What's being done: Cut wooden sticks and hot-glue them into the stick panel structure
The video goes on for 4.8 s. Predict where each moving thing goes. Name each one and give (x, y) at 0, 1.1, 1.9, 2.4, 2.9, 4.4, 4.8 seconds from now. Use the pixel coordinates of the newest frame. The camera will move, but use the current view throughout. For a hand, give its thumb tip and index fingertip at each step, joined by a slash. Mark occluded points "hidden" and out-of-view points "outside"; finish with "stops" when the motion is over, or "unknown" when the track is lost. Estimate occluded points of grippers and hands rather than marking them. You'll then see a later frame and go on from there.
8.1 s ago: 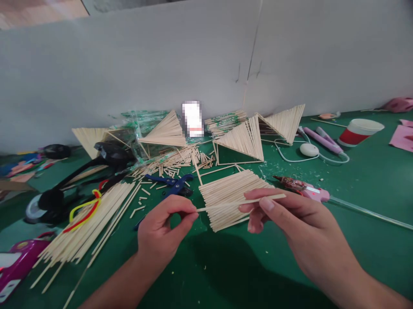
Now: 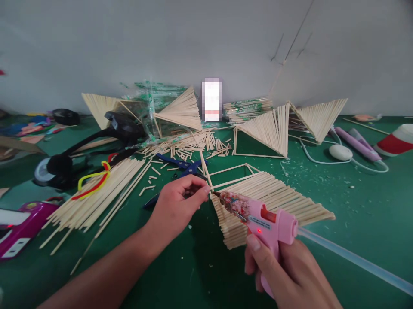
pink hot glue gun: (261, 221) hidden hidden hidden (338, 186) stops
short wooden stick: (235, 180) (236, 182) (237, 181) (236, 182) (245, 187) stops
left hand: (210, 188)/(208, 193) (200, 191)/(212, 193) (212, 188)/(206, 184) (207, 190)/(207, 187) (209, 194)/(213, 185) (213, 193)/(210, 184) (212, 194)/(207, 187)

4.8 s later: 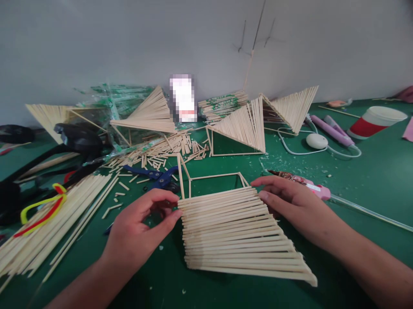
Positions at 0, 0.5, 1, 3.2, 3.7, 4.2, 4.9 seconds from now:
right hand: (256, 193)/(250, 187) (256, 193)/(252, 190) (256, 191)/(251, 186) (270, 183)/(269, 187) (273, 182)/(277, 193) (286, 171)/(280, 190) (278, 174)/(269, 183)

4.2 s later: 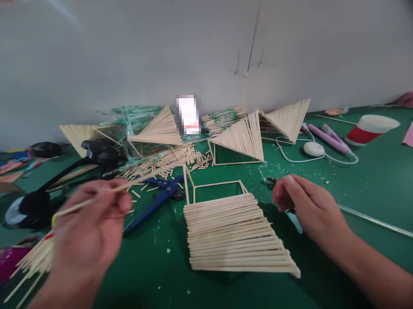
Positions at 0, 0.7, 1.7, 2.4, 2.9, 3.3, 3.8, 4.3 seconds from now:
long wooden stick: hidden (194, 198) (215, 212) (138, 230) (188, 229) (195, 225) (205, 203) (203, 198)
right hand: (278, 179)/(275, 196) (272, 181)/(265, 189) (270, 200)/(268, 200) (272, 199)/(264, 193) (263, 203)/(255, 196) (262, 210)/(257, 210) (261, 191)/(257, 193) (255, 188)/(247, 190)

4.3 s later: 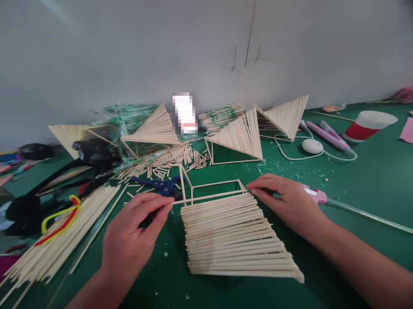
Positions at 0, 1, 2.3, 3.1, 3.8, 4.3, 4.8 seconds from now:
long wooden stick: (200, 199) (201, 201) (202, 201) (202, 201) (203, 202) (203, 202) (192, 191)
left hand: (169, 207)/(174, 201) (173, 211)/(176, 206) (176, 211)/(182, 206) (179, 209)/(181, 206) (180, 207)/(181, 207) (180, 207)/(182, 208) (165, 203)/(167, 203)
right hand: (254, 188)/(246, 190) (256, 191)/(247, 194) (255, 192)/(247, 193) (255, 193)/(247, 194) (256, 193)/(246, 195) (255, 192)/(246, 194) outside/(259, 285)

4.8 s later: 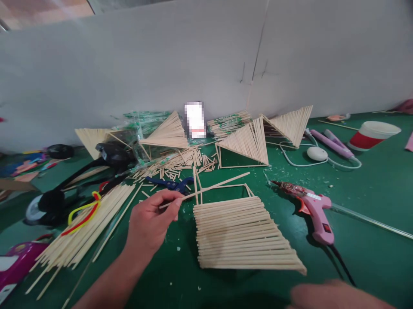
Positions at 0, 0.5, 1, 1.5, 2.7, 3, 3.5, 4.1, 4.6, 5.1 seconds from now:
blue cutting pliers: (173, 185) (173, 185) (173, 185) (173, 185) (167, 210) (196, 221) (210, 231) (210, 232) (205, 234) (205, 233)
long wooden stick: (205, 190) (206, 214) (228, 230) (228, 237) (230, 218) (233, 225) (226, 232) (224, 229) (213, 231) (216, 231)
left hand: (183, 198)/(183, 200) (185, 219)/(190, 222) (190, 237)/(198, 238) (190, 242)/(200, 240) (171, 215)/(168, 192) (188, 229)/(189, 196) (199, 239)/(198, 203) (194, 239)/(195, 217) (193, 243)/(191, 224) (196, 240)/(196, 216)
right hand: (286, 295)/(269, 269) (223, 248)/(213, 234) (207, 237)/(215, 242) (210, 240)/(217, 248) (230, 218)/(234, 235) (231, 225)/(232, 242) (223, 237)/(233, 255) (221, 235)/(223, 252) (212, 240)/(219, 268) (217, 237)/(225, 256)

